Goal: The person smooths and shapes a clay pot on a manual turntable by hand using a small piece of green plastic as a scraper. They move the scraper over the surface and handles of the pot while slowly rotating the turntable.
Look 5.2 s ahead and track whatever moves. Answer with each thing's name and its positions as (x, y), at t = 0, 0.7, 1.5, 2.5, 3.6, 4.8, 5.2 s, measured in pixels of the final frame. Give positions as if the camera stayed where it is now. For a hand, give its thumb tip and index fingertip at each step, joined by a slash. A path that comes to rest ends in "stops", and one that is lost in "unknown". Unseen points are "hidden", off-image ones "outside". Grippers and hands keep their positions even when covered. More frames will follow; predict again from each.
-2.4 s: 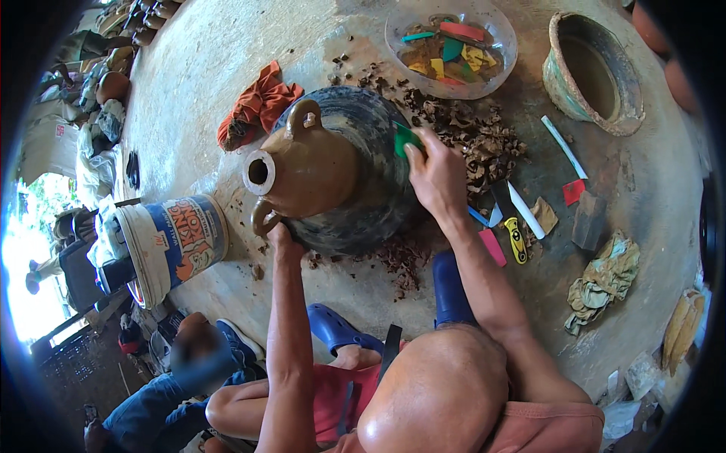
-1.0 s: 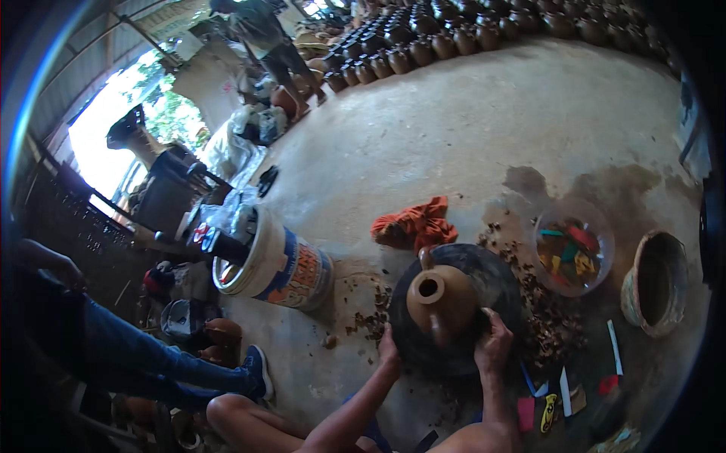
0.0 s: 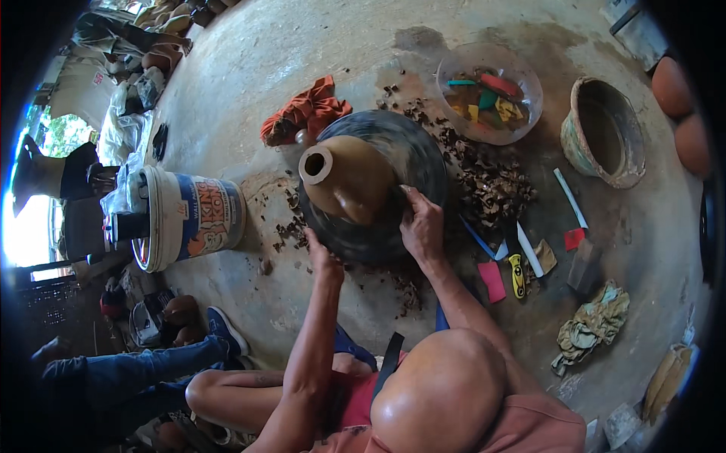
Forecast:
green plastic scraper: (402, 197) (401, 198) (399, 198) (382, 209) (390, 179) (391, 180) (380, 189)
brown two-handled clay pot: (347, 178) (360, 176) (352, 176) (335, 186) (339, 179) (343, 185) (331, 186)
left hand: (311, 231)/(332, 228) (382, 249)/(408, 249) (311, 235)/(335, 228) (300, 224)/(317, 217) (302, 227)/(320, 222) (361, 256)/(384, 253) (329, 246)/(348, 240)
right hand: (409, 207)/(401, 188) (412, 201)/(407, 185) (403, 201)/(397, 186) (398, 222)/(392, 204) (402, 193)/(392, 174) (401, 189)/(394, 175) (393, 197)/(387, 182)

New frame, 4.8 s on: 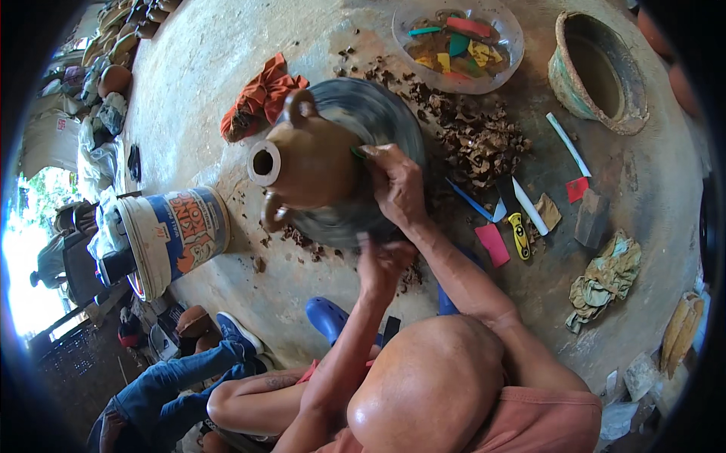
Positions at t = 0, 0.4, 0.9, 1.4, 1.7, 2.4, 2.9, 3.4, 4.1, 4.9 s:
green plastic scraper: (358, 153) (348, 165) (349, 162) (350, 173) (345, 185) (349, 141) (369, 157) (351, 155) (380, 132) (342, 111)
dark round pottery turntable: (349, 163) (334, 164) (340, 163) (338, 163) (337, 163) (345, 164) (345, 164) (340, 163) (349, 161) (351, 158)
brown two-handled clay pot: (312, 163) (297, 170) (303, 162) (305, 167) (304, 166) (313, 162) (316, 161) (300, 163) (312, 161) (300, 163)
left hand: (347, 236)/(371, 227) (311, 232)/(331, 220) (316, 233)/(336, 223) (280, 220)/(293, 219) (272, 212)/(289, 206) (302, 227)/(315, 213) (305, 226)/(329, 218) (348, 237)/(373, 226) (282, 206)/(300, 196) (274, 187)/(287, 189)
right hand: (373, 160)/(361, 146) (365, 171)/(354, 157) (366, 174)/(356, 158) (370, 181)/(357, 167) (368, 193)/(356, 181) (369, 147)/(350, 133) (385, 164)/(374, 149) (368, 168)/(354, 153) (389, 127)/(381, 114) (334, 103)/(324, 96)

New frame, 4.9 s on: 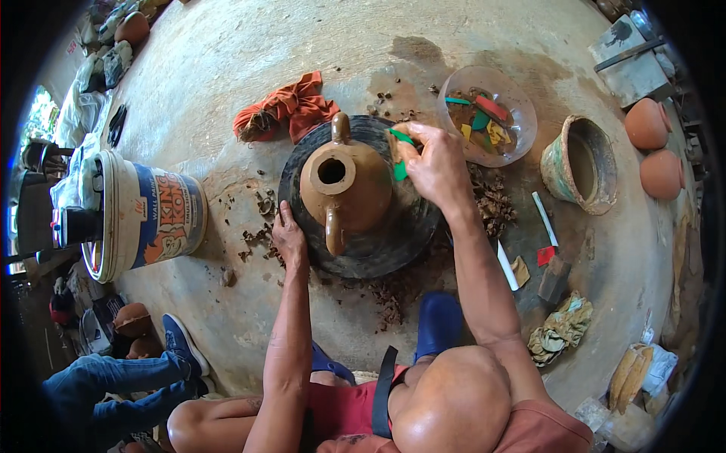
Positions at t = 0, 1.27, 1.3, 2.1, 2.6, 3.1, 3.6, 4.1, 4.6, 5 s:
green plastic scraper: (400, 153) (411, 182) (409, 188) (378, 171) (397, 215) (390, 212) (375, 177) (367, 135) (406, 169) (359, 148)
left hand: (280, 203)/(286, 209) (287, 214)/(286, 222) (289, 215)/(288, 224) (291, 218)/(288, 228) (292, 222)/(294, 229) (294, 228)/(289, 241) (287, 226)/(283, 236) (290, 218)/(284, 222) (297, 227)/(286, 220) (294, 220)/(289, 210)
right hand: (398, 144)/(388, 134) (413, 168)/(412, 163) (409, 172)/(409, 168) (406, 181)/(390, 162) (401, 230)/(390, 219) (391, 238)/(381, 226) (393, 188)/(378, 179) (391, 139)/(376, 129) (418, 182)/(408, 167) (379, 149)/(362, 141)

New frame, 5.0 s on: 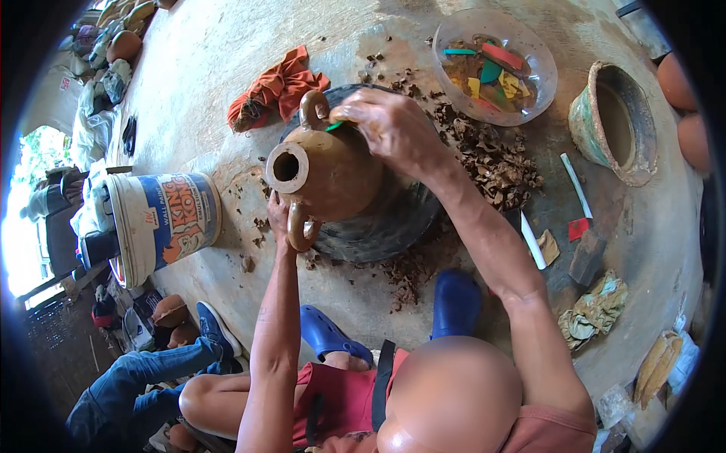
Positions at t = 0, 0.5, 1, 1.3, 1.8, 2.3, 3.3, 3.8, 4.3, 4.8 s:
green plastic scraper: (335, 126) (366, 122) (375, 136) (355, 122) (340, 120) (349, 168) (389, 188) (389, 185) (388, 158) (359, 147)
left hand: (299, 203)/(294, 192) (303, 209)/(296, 192) (303, 206)/(295, 192) (302, 195)/(299, 190) (292, 189)/(297, 192) (291, 208)/(294, 213) (318, 231)/(319, 238) (279, 206)/(288, 198) (293, 205)/(308, 203) (306, 219)/(312, 223)
right hand: (358, 123)/(336, 117) (382, 123)/(370, 110) (397, 146)/(384, 131) (373, 123)/(355, 115) (368, 114)/(348, 108) (375, 192)/(347, 179) (399, 212)/(386, 201) (393, 177)/(386, 161) (400, 140)/(393, 131) (362, 124)/(358, 116)

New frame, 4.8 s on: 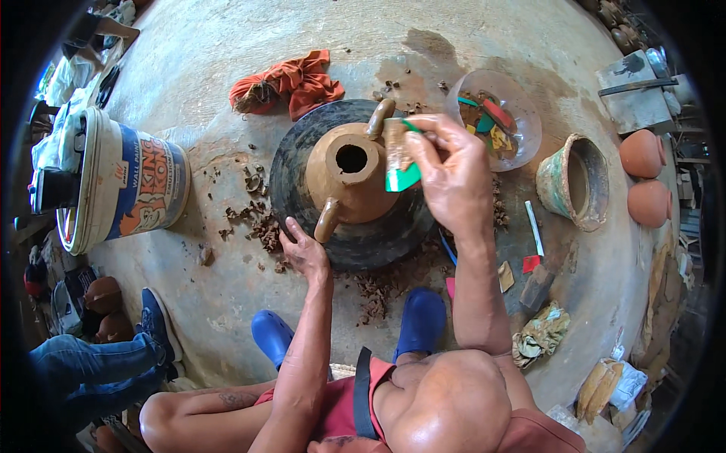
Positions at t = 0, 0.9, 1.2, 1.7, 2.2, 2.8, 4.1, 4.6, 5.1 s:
green plastic scraper: (400, 155) (419, 177) (392, 174) (412, 180) (446, 150) (400, 200) (407, 198) (378, 143) (390, 130)
dark round pottery turntable: (354, 186) (353, 185) (356, 185) (356, 185) (355, 184) (350, 183) (346, 185) (338, 184) (339, 185)
brown two-handled clay pot: (353, 173) (354, 170) (356, 171) (359, 169) (351, 167) (331, 165) (320, 173) (310, 175) (311, 173)
left hand: (288, 218)/(286, 225) (294, 233)/(296, 237) (289, 210)/(287, 223) (295, 220)/(290, 233) (298, 224)/(288, 241) (297, 226)/(286, 240) (287, 217)/(275, 225) (276, 201)/(270, 209) (278, 200)/(273, 209)
right hand: (413, 137)/(407, 129) (428, 162)/(427, 163) (401, 154)/(400, 153) (415, 168)/(413, 166) (458, 147)/(456, 133) (403, 224)/(396, 211) (415, 210)/(408, 197) (399, 153)/(385, 139) (413, 140)/(402, 124)

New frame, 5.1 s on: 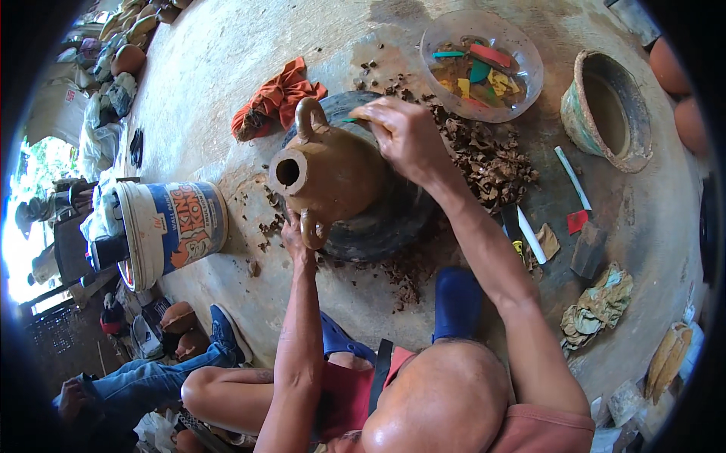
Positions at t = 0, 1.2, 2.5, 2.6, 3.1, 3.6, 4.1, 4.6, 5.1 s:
green plastic scraper: (351, 120) (368, 155) (386, 196) (384, 197) (356, 139) (359, 141) (367, 168) (356, 206) (368, 192)
brown two-handled clay pot: (328, 173) (328, 167) (332, 164) (332, 162) stops
left hand: (300, 207)/(303, 213) (312, 229)/(321, 232) (380, 239)/(410, 235) (374, 236)/(406, 229) (311, 229)/(326, 224) (317, 233)/(331, 229) (337, 239)/(357, 231) (332, 241)/(345, 231) (352, 242)/(369, 236)
right hand: (380, 121)/(361, 110) (385, 168)/(371, 157) (391, 193)/(386, 177) (392, 189)/(385, 174) (380, 147)/(360, 131) (381, 153)/(365, 139) (386, 176)/(370, 163) (377, 203)/(359, 193) (381, 214)/(364, 200)

